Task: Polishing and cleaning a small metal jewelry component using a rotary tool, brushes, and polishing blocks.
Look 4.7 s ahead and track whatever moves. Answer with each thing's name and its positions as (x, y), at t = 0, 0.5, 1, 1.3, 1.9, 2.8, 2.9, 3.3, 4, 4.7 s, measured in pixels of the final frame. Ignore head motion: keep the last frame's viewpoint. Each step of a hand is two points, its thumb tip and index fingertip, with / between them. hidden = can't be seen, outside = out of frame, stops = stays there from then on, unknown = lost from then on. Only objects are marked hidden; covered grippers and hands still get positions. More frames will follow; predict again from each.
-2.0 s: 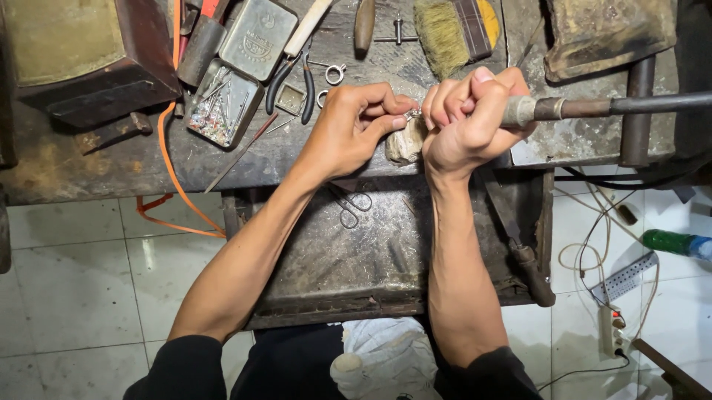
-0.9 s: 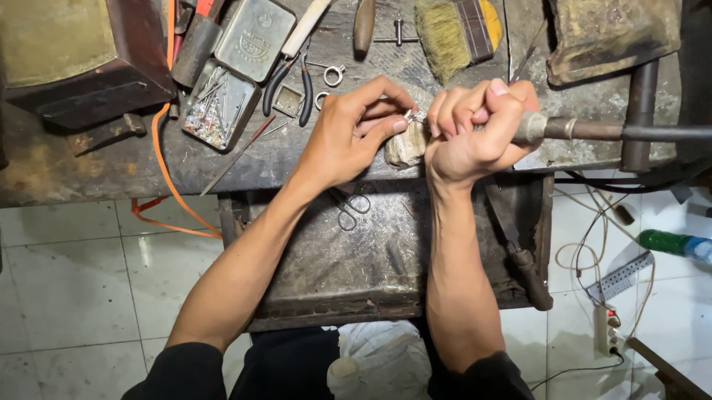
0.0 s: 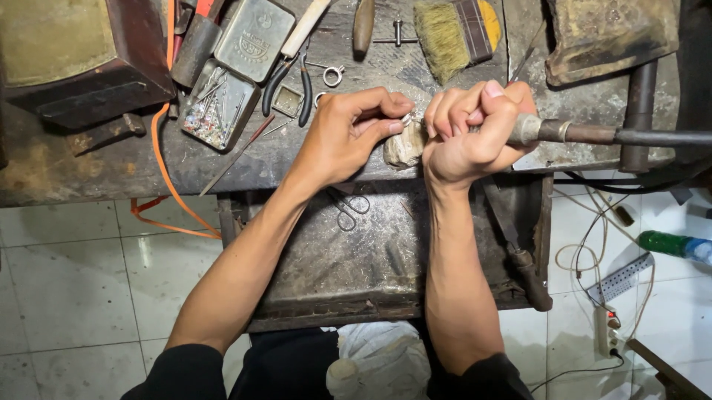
flex-shaft rotary tool handpiece: (526, 130) (521, 123) (513, 120) (523, 127) (533, 132) (527, 130) (527, 131) (529, 131) stops
left hand: (402, 126)/(403, 118) (403, 126)/(402, 120) (399, 127)/(404, 120) (401, 126)/(402, 119) (397, 120)/(407, 105) (405, 127)/(403, 117) (405, 127)/(401, 119) (406, 127)/(400, 119) (394, 123)/(408, 112) (396, 124)/(409, 98)
right hand: (487, 83)/(480, 120) (477, 80)/(474, 117) (469, 83)/(473, 119) (482, 82)/(477, 119) (494, 87)/(488, 122) (488, 94)/(484, 125) (488, 92)/(484, 124) (490, 93)/(487, 125) (495, 94)/(492, 126) (498, 87)/(488, 122)

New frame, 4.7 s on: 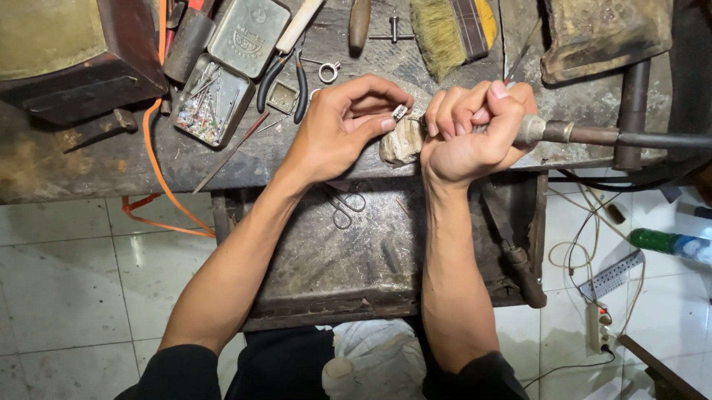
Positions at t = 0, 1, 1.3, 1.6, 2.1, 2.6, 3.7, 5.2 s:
left hand: (392, 120)/(406, 94) (393, 127)/(401, 93) (392, 125)/(401, 91) (395, 127)/(401, 90) (395, 122)/(404, 106) (391, 120)/(404, 104) (390, 119)/(401, 98) (394, 124)/(400, 109)

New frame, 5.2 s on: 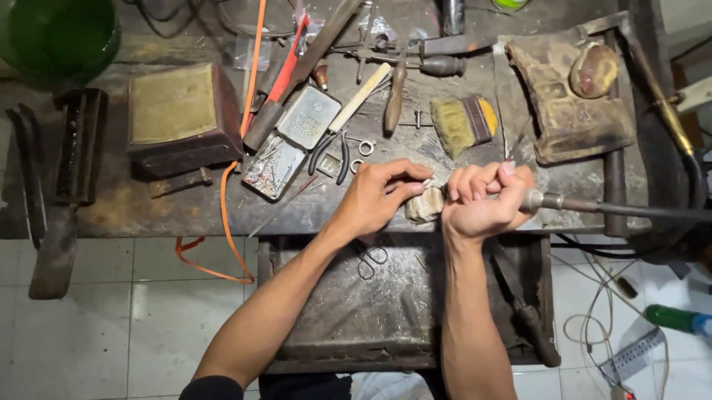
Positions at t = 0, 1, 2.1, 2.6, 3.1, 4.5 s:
flex-shaft rotary tool handpiece: (532, 199) (518, 199) (545, 210) (539, 201) (537, 201) (522, 194)
left hand: (423, 188)/(428, 176) (427, 189)/(424, 186) (414, 169)/(430, 163) (425, 189)/(441, 170) (426, 189)/(429, 181) (426, 190)/(423, 189)
right hand: (507, 165)/(496, 190) (485, 165)/(483, 191) (516, 174)/(507, 197) (512, 167)/(504, 191) (508, 168)/(500, 191) (487, 161)/(485, 189)

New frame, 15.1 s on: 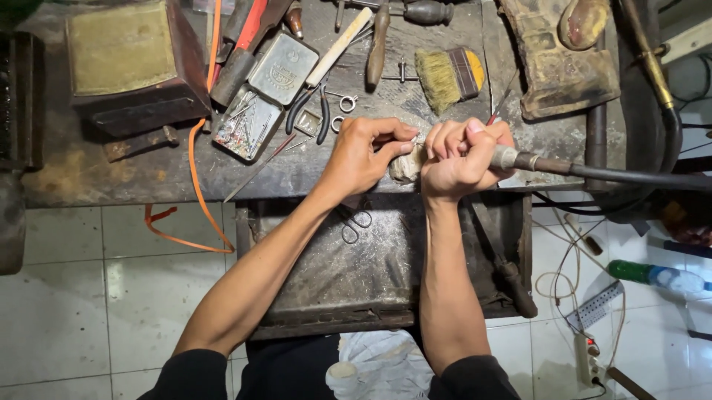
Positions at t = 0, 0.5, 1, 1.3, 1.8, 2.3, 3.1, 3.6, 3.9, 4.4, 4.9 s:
flex-shaft rotary tool handpiece: (504, 158) (503, 157) (513, 163) (510, 161) (502, 162) (503, 161) (521, 165) (514, 161) (515, 161) (509, 150) (509, 151)
left hand: (414, 146)/(412, 142) (413, 145)/(412, 141) (411, 143)/(409, 139) (412, 144)/(410, 139) (412, 144)/(409, 139) (412, 144)/(410, 138) (407, 139)/(418, 120) (409, 141)/(416, 125) (409, 142)/(417, 126) (411, 141)/(410, 138) (413, 143)/(410, 141)
right hand: (472, 119)/(470, 145) (470, 119)/(468, 147) (481, 125)/(478, 151) (481, 124)/(476, 150) (469, 123)/(469, 147) (472, 122)/(470, 148) (492, 127)/(485, 151) (485, 123)/(480, 148) (485, 122)/(480, 147) (476, 114)/(473, 141) (475, 115)/(472, 142)

